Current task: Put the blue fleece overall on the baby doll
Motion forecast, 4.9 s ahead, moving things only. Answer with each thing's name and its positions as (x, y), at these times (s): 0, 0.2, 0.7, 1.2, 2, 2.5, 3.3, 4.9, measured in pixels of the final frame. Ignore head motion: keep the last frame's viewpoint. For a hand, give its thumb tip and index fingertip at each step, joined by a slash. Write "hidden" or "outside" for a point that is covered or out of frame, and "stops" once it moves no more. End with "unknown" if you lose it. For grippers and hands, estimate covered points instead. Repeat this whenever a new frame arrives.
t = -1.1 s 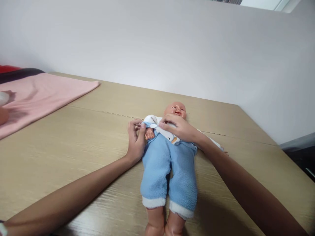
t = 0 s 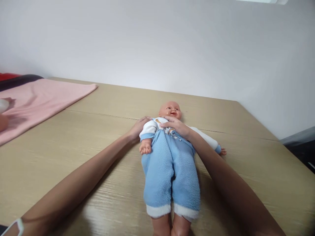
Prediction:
right hand: (159, 125)/(159, 123) (161, 124)/(162, 122) (164, 121)/(163, 120) (165, 121)/(163, 120) (172, 124)/(170, 122) (180, 126)/(186, 130) (214, 148)/(220, 137) (203, 133)/(199, 134)

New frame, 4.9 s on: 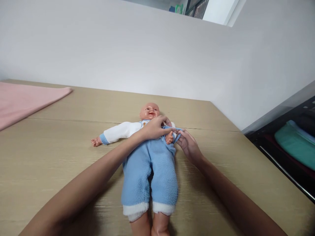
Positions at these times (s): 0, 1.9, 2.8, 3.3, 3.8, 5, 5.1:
left hand: (174, 128)/(170, 127) (160, 125)/(162, 122) (147, 127)/(148, 126) (131, 140)/(130, 142) (130, 139)/(130, 141) (131, 139)/(128, 136) (132, 141)/(128, 136)
right hand: (180, 130)/(178, 132) (171, 127)/(169, 125) (176, 145)/(173, 141) (172, 135)/(173, 140) (171, 137)/(172, 139) stops

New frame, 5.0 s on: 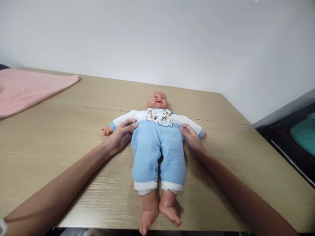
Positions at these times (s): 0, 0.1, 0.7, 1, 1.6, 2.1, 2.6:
left hand: (140, 125)/(136, 122) (141, 126)/(137, 122) (139, 131)/(137, 128) (159, 218)/(145, 173) (139, 214)/(140, 189) (161, 138)/(159, 127) (185, 128)/(185, 114)
right hand: (179, 126)/(178, 127) (179, 125)/(178, 127) (181, 139)/(183, 130) (171, 222)/(180, 176) (187, 215)/(186, 189) (197, 139)/(202, 123) (198, 125)/(201, 114)

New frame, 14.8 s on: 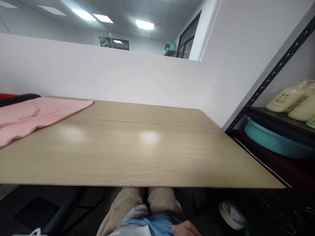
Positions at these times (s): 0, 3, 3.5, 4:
baby doll: hidden (140, 222) (141, 235) outside

